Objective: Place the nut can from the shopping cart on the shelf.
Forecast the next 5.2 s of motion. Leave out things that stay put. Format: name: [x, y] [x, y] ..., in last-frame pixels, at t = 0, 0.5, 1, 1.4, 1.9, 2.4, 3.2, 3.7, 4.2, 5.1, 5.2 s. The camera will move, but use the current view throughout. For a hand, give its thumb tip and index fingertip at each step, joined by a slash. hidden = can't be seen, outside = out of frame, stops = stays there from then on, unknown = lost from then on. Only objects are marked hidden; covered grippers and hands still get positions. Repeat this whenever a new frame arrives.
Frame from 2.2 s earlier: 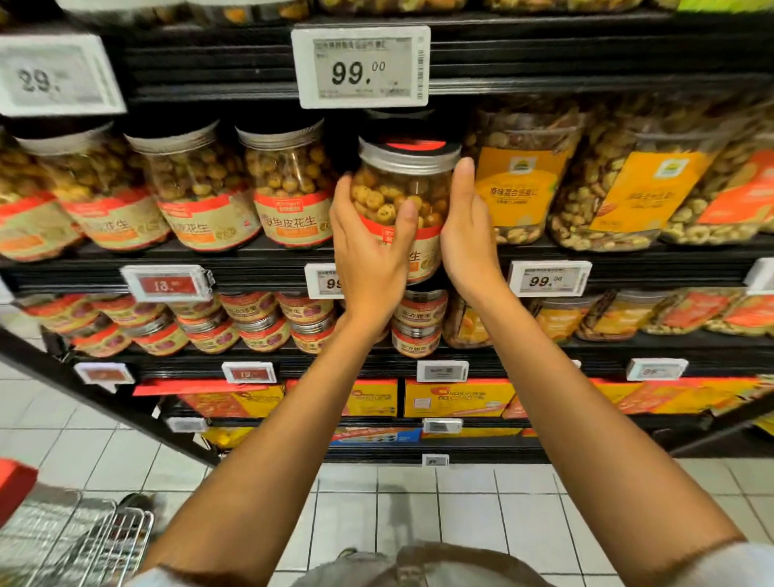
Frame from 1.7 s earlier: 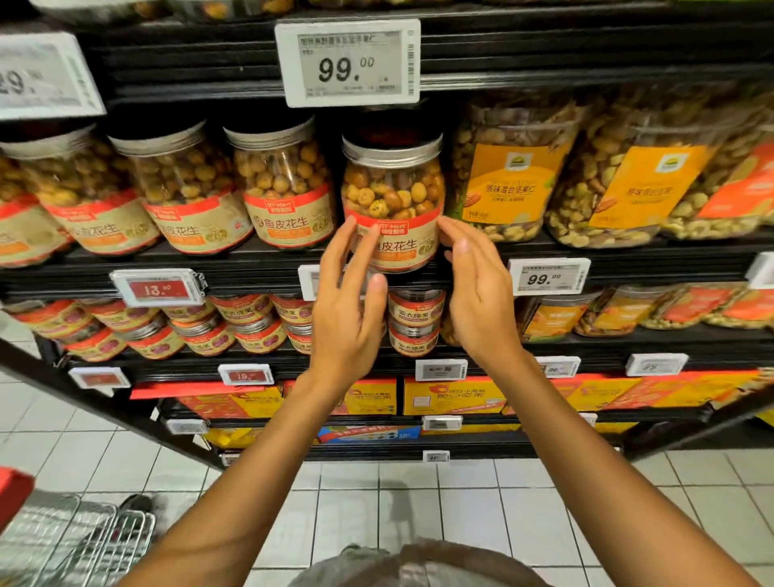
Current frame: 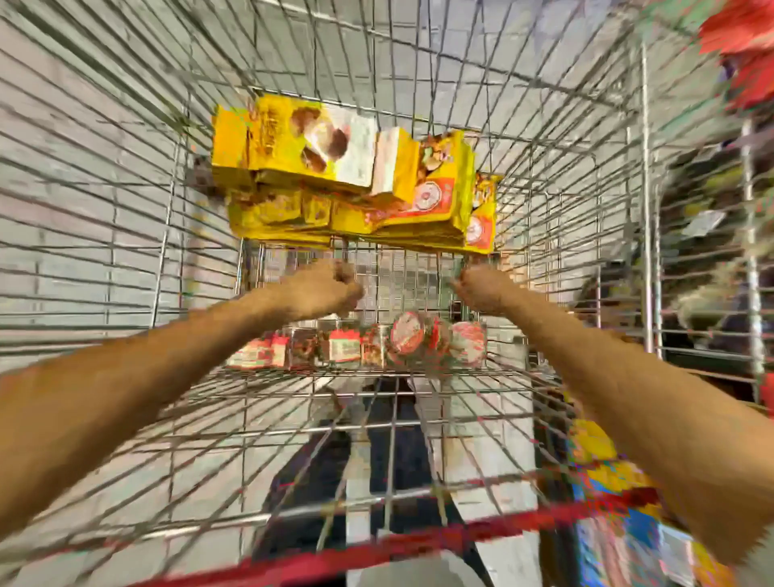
red-labelled cashew can: [345, 346] [345, 346] [365, 326] [352, 246] [652, 309] outside hidden hidden outside outside outside
red-labelled cashew can: [414, 334] [412, 346] [427, 330] [444, 228] hidden hidden hidden hidden outside outside outside
right hand: [450, 275]/[460, 286] [399, 330]/[404, 339] [406, 297]/[395, 322] [482, 193]/[427, 215] outside outside unknown

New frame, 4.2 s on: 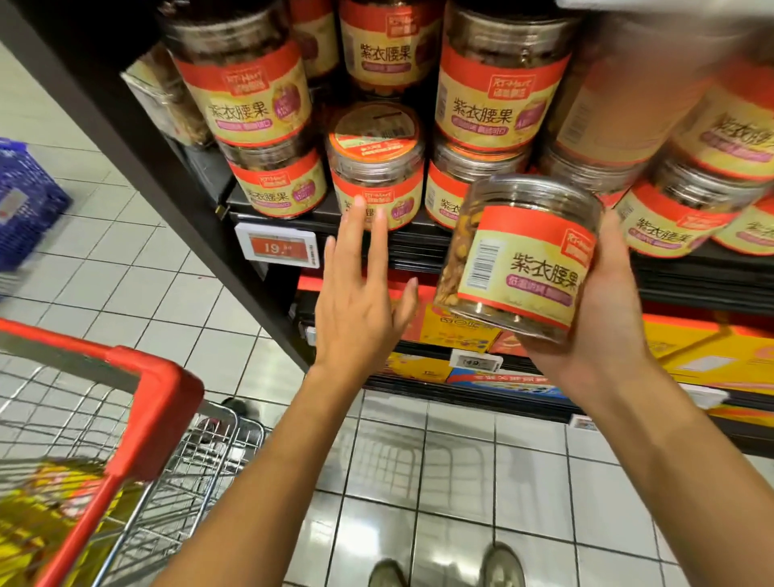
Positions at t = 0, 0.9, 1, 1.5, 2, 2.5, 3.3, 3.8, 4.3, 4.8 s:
red-labelled cashew can: [376, 166] [382, 192] stops
red-labelled cashew can: [520, 257] [369, 97] [378, 106] [375, 95] stops
left hand: [413, 274]/[378, 213] [401, 39]/[335, 47] [408, 64]/[343, 80] [375, 208]/[354, 148] [282, 357]/[271, 304] unknown
right hand: [601, 208]/[508, 203] [470, 87]/[388, 86] [465, 86]/[396, 86] [463, 106]/[418, 78] [434, 194]/[382, 240] unknown

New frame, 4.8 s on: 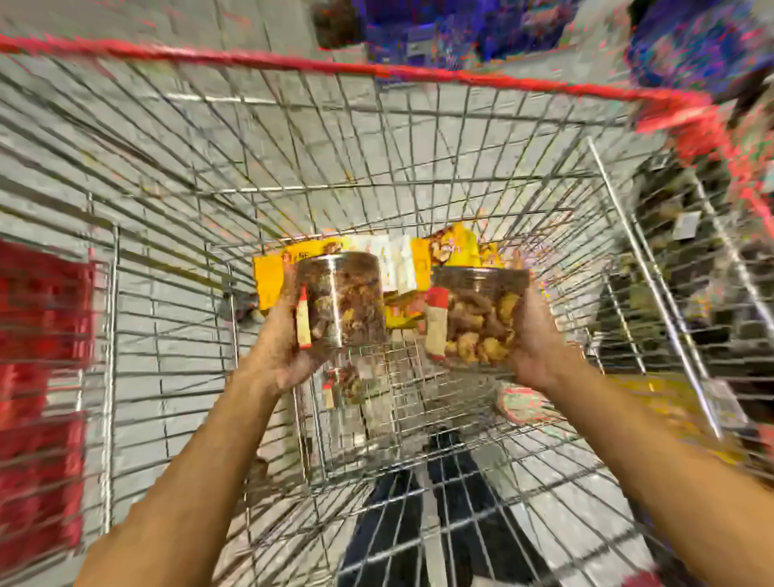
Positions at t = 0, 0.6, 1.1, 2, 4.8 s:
red-labelled cashew can: [341, 300] outside outside outside outside
red-labelled cashew can: [476, 317] hidden hidden outside outside
left hand: [304, 254]/[347, 290] outside outside outside outside
right hand: [512, 254]/[450, 289] outside outside outside outside

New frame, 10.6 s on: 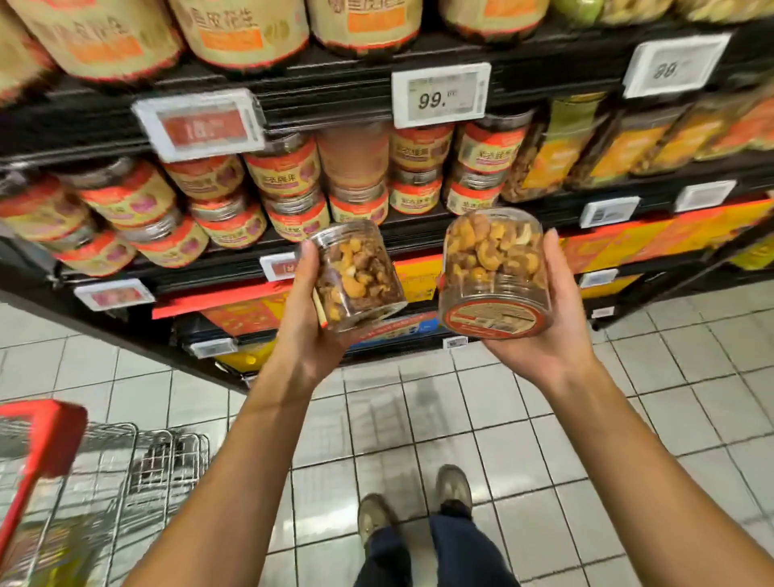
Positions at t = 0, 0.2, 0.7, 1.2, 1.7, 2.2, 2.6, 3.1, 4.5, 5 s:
red-labelled cashew can: [356, 276] [402, 246] [417, 197] [415, 190] [413, 180] [429, 171] stops
red-labelled cashew can: [495, 274] [533, 247] [539, 206] [545, 224] [538, 222] [497, 239] [445, 239] [435, 220] [427, 141] [426, 139]
left hand: [314, 242]/[373, 244] [383, 216]/[408, 214] [458, 189]/[379, 190] [450, 190]/[381, 194] [455, 241]/[428, 210] [455, 273]/[473, 213] [456, 214]/[450, 217] [457, 206]/[397, 194] unknown
right hand: [541, 227]/[465, 228] [578, 201]/[505, 206] [574, 166]/[511, 179] [582, 192]/[530, 194] [569, 186]/[521, 192] [508, 191]/[470, 217] [509, 199]/[463, 208] [492, 221]/[459, 206] [456, 151]/[435, 145] [460, 154]/[437, 186]

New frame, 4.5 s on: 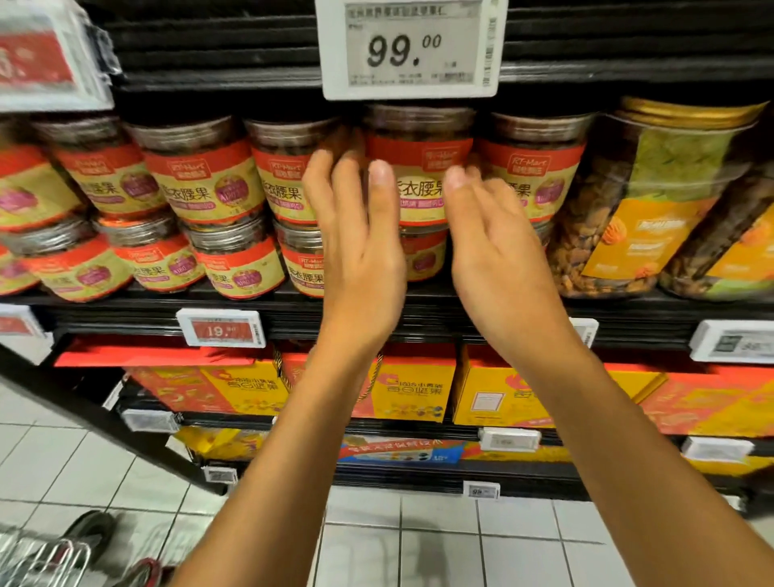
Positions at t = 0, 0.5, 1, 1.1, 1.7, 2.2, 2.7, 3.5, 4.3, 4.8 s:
red-labelled cashew can: [421, 252] [421, 252] [409, 245] [409, 246] [410, 248] [413, 252] [412, 255] [411, 270] stops
red-labelled cashew can: [417, 167] [414, 163] [415, 165] [415, 163] [414, 164] [416, 162] [416, 167] [421, 178] stops
right hand: [454, 175]/[434, 179] [465, 187]/[429, 240] [453, 232]/[442, 229] [456, 227]/[437, 234] [495, 220]/[448, 233] [498, 215]/[446, 218] [487, 237]/[441, 240] [497, 258]/[456, 252] [433, 268]/[392, 270] [251, 277]/[243, 259]

